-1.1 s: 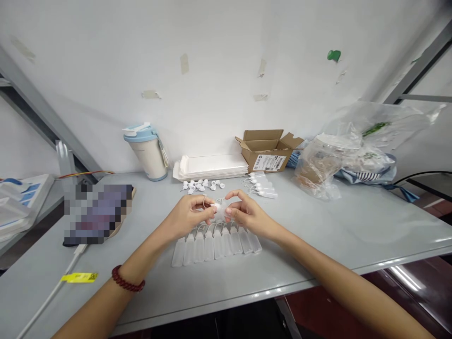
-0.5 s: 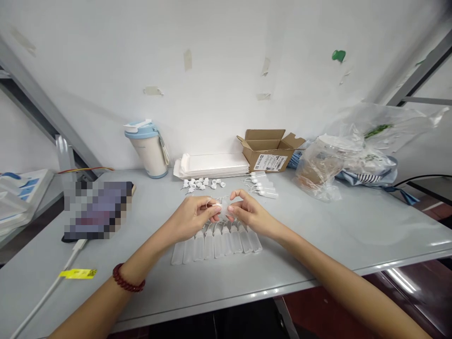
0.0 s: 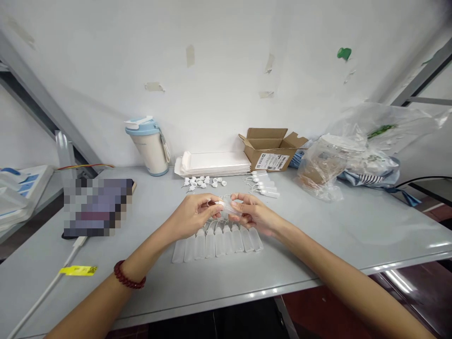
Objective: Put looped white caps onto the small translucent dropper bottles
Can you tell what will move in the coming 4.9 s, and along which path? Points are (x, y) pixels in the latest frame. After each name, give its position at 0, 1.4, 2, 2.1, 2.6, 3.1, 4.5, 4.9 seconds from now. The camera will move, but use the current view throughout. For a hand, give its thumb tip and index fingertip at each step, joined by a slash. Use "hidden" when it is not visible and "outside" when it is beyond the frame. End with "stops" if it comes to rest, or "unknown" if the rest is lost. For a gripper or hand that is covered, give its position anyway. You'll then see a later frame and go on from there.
small translucent dropper bottle: (230, 206) (267, 174) stops
white looped cap: (220, 204) (258, 172) stops
small translucent dropper bottle: (256, 239) (256, 239) (256, 239) (256, 239) (257, 240) (245, 200) (232, 202) (231, 201)
white looped cap: hidden (191, 186) (186, 187) (188, 187) (204, 189) (215, 194) (222, 197) (222, 198)
left hand: (225, 205)/(227, 209) (190, 188)/(195, 189) (190, 189)/(190, 189) (191, 187)/(188, 184) (207, 191)/(201, 182) (217, 196)/(212, 188) (223, 198)/(223, 195) (224, 199)/(222, 197)
right hand: (230, 202)/(234, 203) (270, 178)/(260, 177) (275, 170)/(269, 171) (265, 183)/(262, 187) (257, 232)/(271, 236) (244, 201)/(245, 204) (233, 206)/(221, 196) (233, 200)/(230, 191)

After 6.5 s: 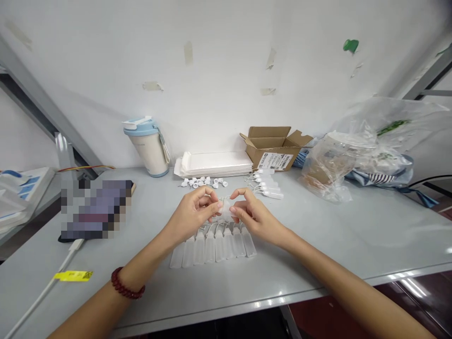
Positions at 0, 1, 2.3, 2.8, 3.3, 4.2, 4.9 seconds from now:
small translucent dropper bottle: (229, 208) (228, 208) (230, 207) (240, 206) (235, 205) (232, 200) (232, 201)
left hand: (224, 202)/(216, 203) (225, 201)/(219, 202) (224, 204)/(222, 195) (230, 209)/(228, 200) (229, 210)/(225, 206) (226, 201)/(223, 189) (227, 211)/(219, 201)
right hand: (232, 208)/(232, 201) (230, 208)/(230, 202) (233, 199)/(233, 202) (237, 195)/(234, 200) (237, 197)/(231, 203) (236, 197)/(236, 203) (239, 194)/(243, 204)

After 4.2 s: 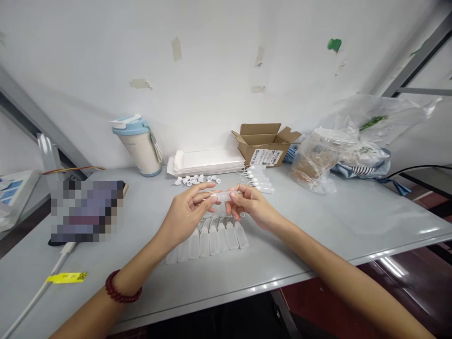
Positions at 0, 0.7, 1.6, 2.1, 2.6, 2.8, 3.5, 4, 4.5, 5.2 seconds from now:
small translucent dropper bottle: (225, 197) (225, 198) (225, 198) (226, 199) (227, 197) (226, 201) (226, 201) (228, 200) (258, 170) (259, 171)
white looped cap: (215, 198) (216, 200) (215, 199) (217, 201) (217, 200) (217, 204) (217, 203) (220, 203) (250, 169) (252, 170)
left hand: (219, 198)/(216, 187) (220, 207)/(212, 198) (218, 199)/(214, 215) (219, 201)/(216, 219) (220, 206)/(219, 210) (217, 200)/(216, 221) (219, 202)/(217, 220) (220, 209)/(221, 210) (174, 187)/(180, 184) (179, 188)/(184, 187)
right hand: (228, 194)/(229, 199) (231, 191)/(235, 200) (230, 194)/(232, 201) (231, 192)/(232, 201) (230, 195)/(230, 203) (228, 199)/(226, 202) (231, 193)/(230, 203) (230, 191)/(238, 205) (261, 168)/(258, 167) (263, 175)/(261, 170)

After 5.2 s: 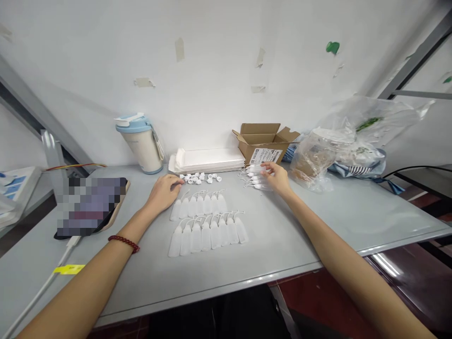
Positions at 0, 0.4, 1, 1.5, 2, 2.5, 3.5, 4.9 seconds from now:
small translucent dropper bottle: (241, 231) (241, 231) (247, 219) (235, 190) (229, 197) (228, 199) (228, 202) (228, 203)
white looped cap: (182, 181) (181, 181) (200, 189) (215, 193) (216, 194) (217, 196) (216, 199) (215, 203)
left hand: (180, 185)/(185, 184) (182, 184)/(184, 184) (202, 191)/(202, 193) (217, 197)/(219, 195) (220, 195)/(219, 196) (221, 199)/(219, 199) (222, 198)/(219, 200) (221, 196)/(215, 213)
right hand: (263, 173)/(260, 168) (255, 177)/(255, 177) (248, 222)/(264, 226) (232, 193)/(236, 193) (226, 200)/(228, 195) (224, 204)/(226, 198) (222, 206)/(227, 200) (227, 205)/(231, 203)

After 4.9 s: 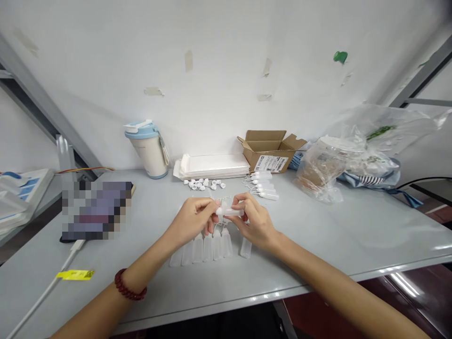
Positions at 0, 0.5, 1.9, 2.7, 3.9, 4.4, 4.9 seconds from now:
small translucent dropper bottle: (232, 212) (231, 208) (233, 207) (264, 174) stops
white looped cap: (219, 211) (221, 205) (223, 207) (256, 173) stops
white looped cap: hidden hidden hidden hidden (184, 193) (198, 188) (224, 210)
left hand: (225, 203)/(218, 221) (228, 204)/(216, 224) (225, 207)/(222, 220) (178, 184)/(185, 181) (183, 193)/(186, 195) (200, 188)/(197, 187) (227, 210)/(227, 215)
right hand: (230, 213)/(234, 211) (231, 213)/(235, 212) (231, 207)/(234, 208) (271, 170)/(272, 174) (251, 215)/(267, 224) (244, 238)/(267, 246) (236, 239)/(262, 241)

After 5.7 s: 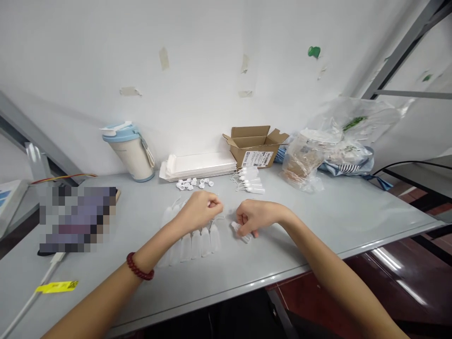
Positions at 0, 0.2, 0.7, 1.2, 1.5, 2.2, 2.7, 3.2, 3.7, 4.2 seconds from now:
small translucent dropper bottle: (242, 233) (230, 214) (219, 207) (218, 206) (219, 202) (217, 203) (222, 200) (223, 198) stops
white looped cap: (220, 205) (205, 194) (208, 198) (210, 199) (206, 196) (207, 188) (210, 197) stops
left hand: (220, 205)/(220, 215) (205, 194)/(205, 202) (207, 198)/(211, 202) (209, 201)/(213, 203) (201, 197)/(212, 194) (209, 193)/(208, 182) (212, 194)/(216, 199) (213, 196)/(214, 197) (214, 198)/(216, 200) (214, 201)/(216, 202)
right hand: (238, 237)/(249, 231) (227, 218)/(234, 216) (216, 212)/(218, 208) (217, 209)/(213, 194) (217, 205)/(218, 193) (215, 211)/(213, 202) (216, 205)/(215, 199) (218, 202)/(218, 196) (219, 202)/(219, 196) (220, 199)/(221, 196)

